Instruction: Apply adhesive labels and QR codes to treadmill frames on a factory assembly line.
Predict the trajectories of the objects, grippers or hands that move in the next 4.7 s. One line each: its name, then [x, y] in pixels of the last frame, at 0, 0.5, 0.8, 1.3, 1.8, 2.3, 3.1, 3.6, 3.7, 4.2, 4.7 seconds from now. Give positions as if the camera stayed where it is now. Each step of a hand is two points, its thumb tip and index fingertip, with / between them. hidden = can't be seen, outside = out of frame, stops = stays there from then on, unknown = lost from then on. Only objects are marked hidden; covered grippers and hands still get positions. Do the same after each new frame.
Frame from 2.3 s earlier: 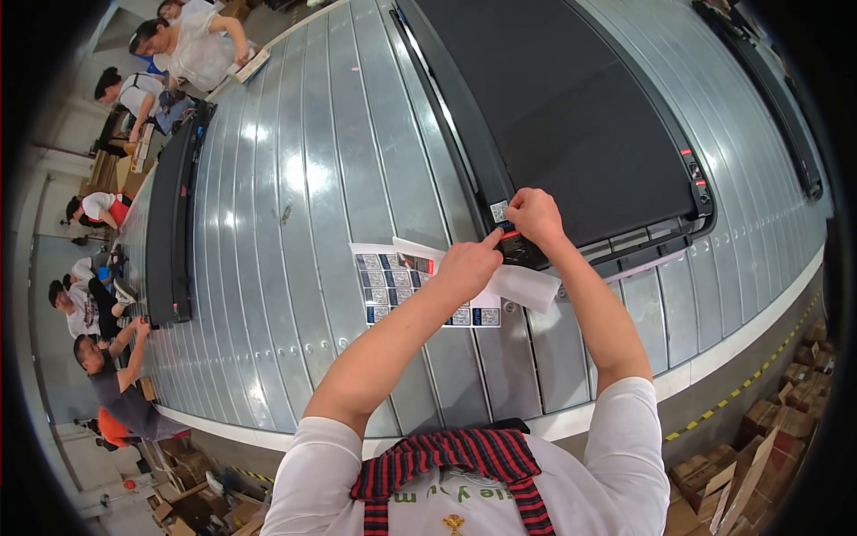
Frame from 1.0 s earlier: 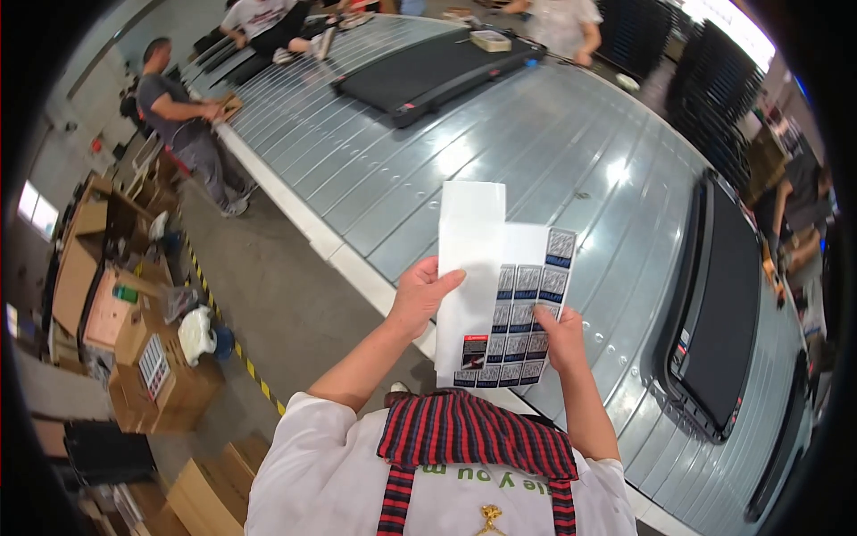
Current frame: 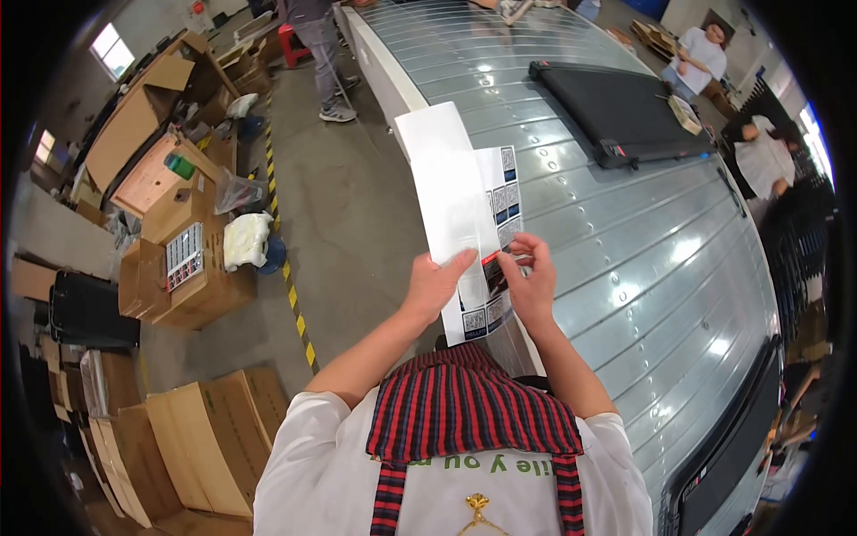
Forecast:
sheet of QR code labels: [493, 241] [475, 144] [512, 157] [560, 122] [553, 137] [559, 146] [530, 142] [518, 162] [535, 162] [590, 152] [585, 154]
long white label backing strip: [447, 214] [462, 126] [521, 118] [552, 99] [567, 117] [577, 131] [573, 141] [538, 179] [552, 181] [607, 168] [604, 171]
red and black warning sticker: [495, 272] [492, 181] [520, 174] [575, 142] [527, 108] [531, 126] [563, 132] [623, 187] [624, 184] [624, 171] [625, 174]
QR code sticker: [508, 163] [554, 131] [573, 118] [597, 102] [595, 125] [602, 143] [547, 170] [516, 186] [532, 187] [595, 178] [592, 180]
left hand: [471, 251]/[472, 249] [478, 162]/[476, 170] [519, 152]/[516, 160] [544, 118]/[544, 125] [548, 129]/[553, 140] [552, 139]/[555, 150] [542, 140]/[544, 144] [530, 156]/[530, 158] [545, 158]/[546, 160] [598, 149]/[600, 151] [594, 153]/[597, 155]
right hand: [507, 251]/[519, 237] [491, 174]/[492, 170] [524, 169]/[523, 169] [592, 148]/[587, 150] [516, 112]/[524, 111] [538, 115]/[541, 109] [566, 140]/[568, 139] [626, 190]/[624, 193] [628, 188]/[626, 191] [630, 174]/[628, 176] [629, 176]/[628, 179]

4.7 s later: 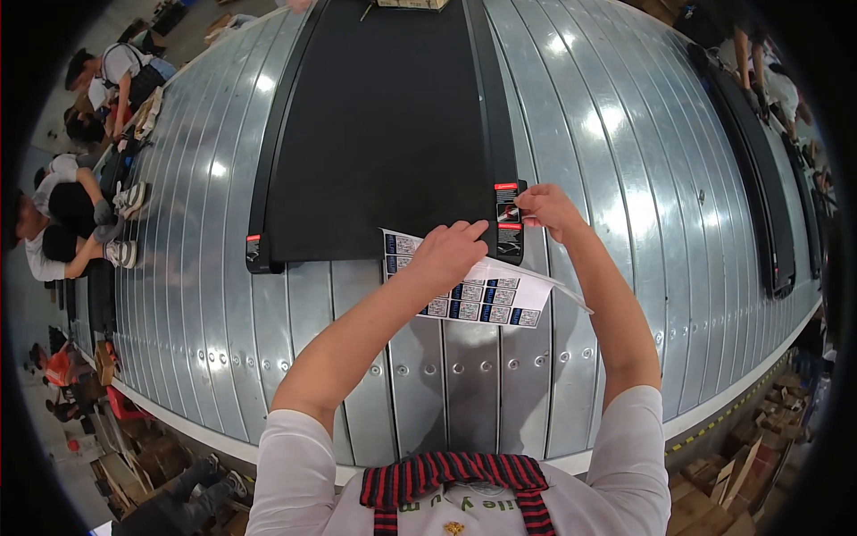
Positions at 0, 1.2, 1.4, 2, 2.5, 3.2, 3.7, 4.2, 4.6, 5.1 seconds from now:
sheet of QR code labels: [465, 285] [464, 287] [465, 288] [463, 285] [462, 283] [462, 286] [391, 359] [316, 427] [309, 463] [411, 445]
long white label backing strip: [509, 271] [509, 272] [510, 272] [509, 274] [510, 273] [509, 282] [424, 373] [337, 439] [339, 479] [449, 456]
red and black warning sticker: [508, 202] [511, 201] [510, 201] [510, 199] [510, 200] [524, 197] [507, 108] [353, 192] [421, 265] [548, 274]
left hand: [465, 260]/[471, 257] [472, 259]/[473, 253] [474, 258]/[474, 253] [475, 257]/[477, 250] [473, 258]/[477, 252] [475, 259]/[476, 252] [375, 358]/[384, 349] [286, 431]/[290, 427] [288, 456]/[287, 455] [372, 432]/[374, 433]
right hand: [516, 199]/[517, 204] [522, 198]/[522, 201] [520, 199]/[521, 202] [520, 197]/[521, 202] [520, 198]/[520, 203] [534, 194]/[533, 198] [491, 171]/[516, 123] [370, 270]/[361, 202] [418, 297]/[431, 277] [555, 279]/[557, 283]

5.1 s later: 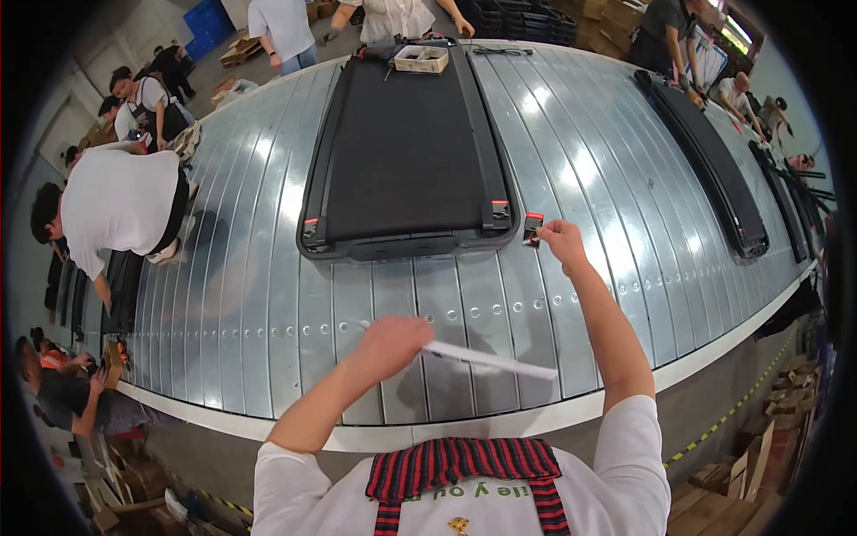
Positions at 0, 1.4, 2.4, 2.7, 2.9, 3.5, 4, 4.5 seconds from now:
sheet of QR code labels: [449, 352] [468, 255] [469, 251] [470, 252] [470, 251] [470, 252] [472, 250] [437, 234]
long white label backing strip: [482, 359] [499, 236] [502, 237] [502, 237] [501, 237] [502, 237] [506, 237] [483, 240]
red and black warning sticker: [533, 229] [500, 181] stops
left hand: [415, 342]/[417, 342] [474, 229]/[473, 226] [476, 224]/[478, 225] [476, 223]/[480, 226] [477, 223]/[479, 227] [476, 224]/[478, 226] [479, 222]/[482, 226] [443, 214]/[443, 214]
right hand: [538, 231]/[541, 235] [505, 192]/[510, 194] [507, 194]/[509, 197] [507, 194]/[509, 197] [507, 192]/[510, 196] [509, 193]/[510, 195] [510, 196]/[520, 193] [503, 179]/[533, 177]

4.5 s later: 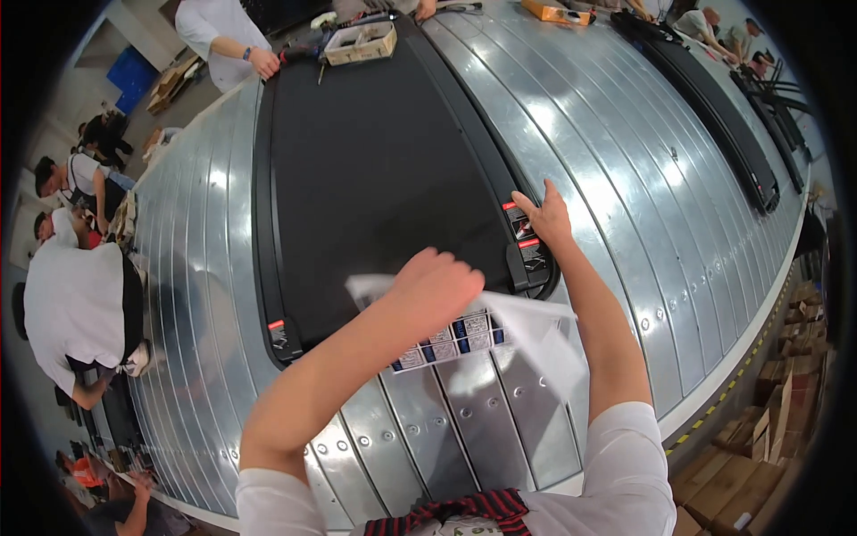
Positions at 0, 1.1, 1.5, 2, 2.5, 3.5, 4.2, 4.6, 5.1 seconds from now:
sheet of QR code labels: [455, 328] outside outside outside outside outside outside outside outside
long white label backing strip: [522, 324] [352, 488] [325, 515] [325, 516] [315, 513] outside outside outside outside
QR code sticker: hidden [455, 517] outside outside outside outside outside outside outside
left hand: [457, 295]/[458, 294] [357, 517]/[366, 493] outside/[347, 517] outside/[357, 529] outside/[341, 515] outside outside outside outside
right hand: [515, 197]/[549, 182] outside outside outside outside outside outside outside outside

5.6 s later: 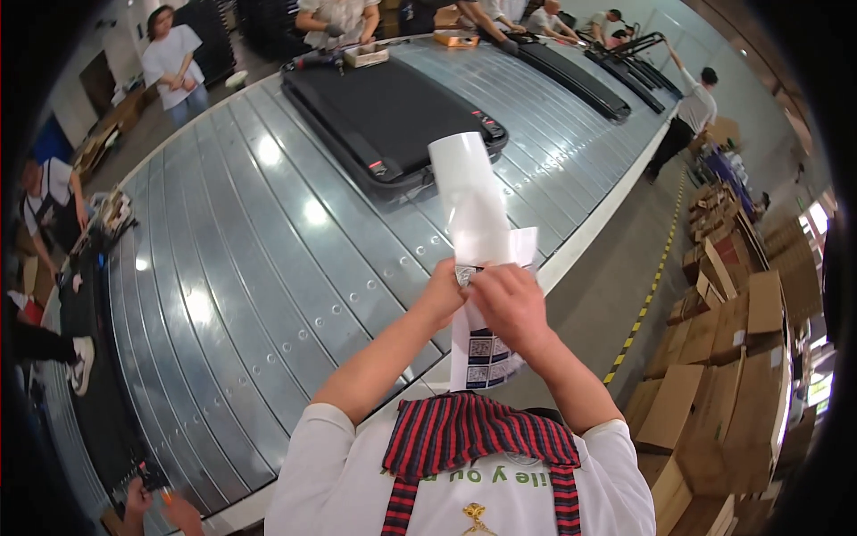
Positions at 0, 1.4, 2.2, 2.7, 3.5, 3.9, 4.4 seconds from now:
sheet of QR code labels: [493, 322] [364, 303] [343, 208] [343, 209] [343, 203] [343, 214] [351, 231]
long white label backing strip: [474, 221] [409, 267] [391, 195] [392, 196] [392, 192] [373, 197] [281, 213]
QR code sticker: [466, 277] [417, 133] [371, 140] [371, 141] [371, 134] stops
left hand: [486, 271]/[490, 266] [385, 280]/[380, 280] [362, 197]/[365, 196] [361, 198]/[366, 195] [367, 188]/[366, 189] [363, 196]/[363, 197] [307, 227]/[307, 230]
right hand: [471, 291]/[477, 277] [418, 152]/[423, 156] [374, 160]/[377, 163] [376, 159]/[378, 162] [376, 160]/[377, 162] [372, 171]/[368, 162] [360, 177]/[369, 164]

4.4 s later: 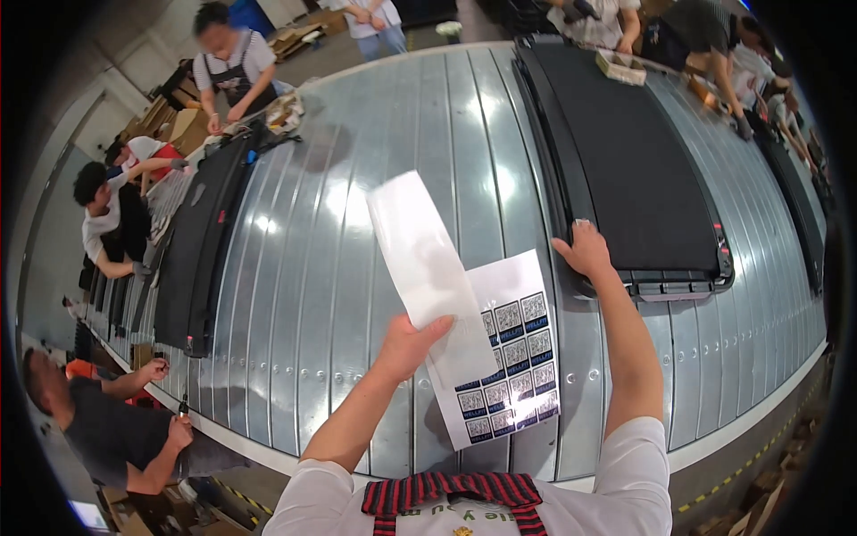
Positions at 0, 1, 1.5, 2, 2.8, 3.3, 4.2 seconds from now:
sheet of QR code labels: [495, 351] [498, 501] [481, 520] outside outside outside outside
long white label backing strip: [428, 275] [472, 422] [401, 463] outside outside outside outside
left hand: [448, 320]/[451, 311] [457, 454]/[472, 430] [373, 485]/[379, 477] outside outside outside outside
right hand: [556, 245]/[573, 230] [505, 516]/[504, 504] outside/[506, 535] outside outside outside outside

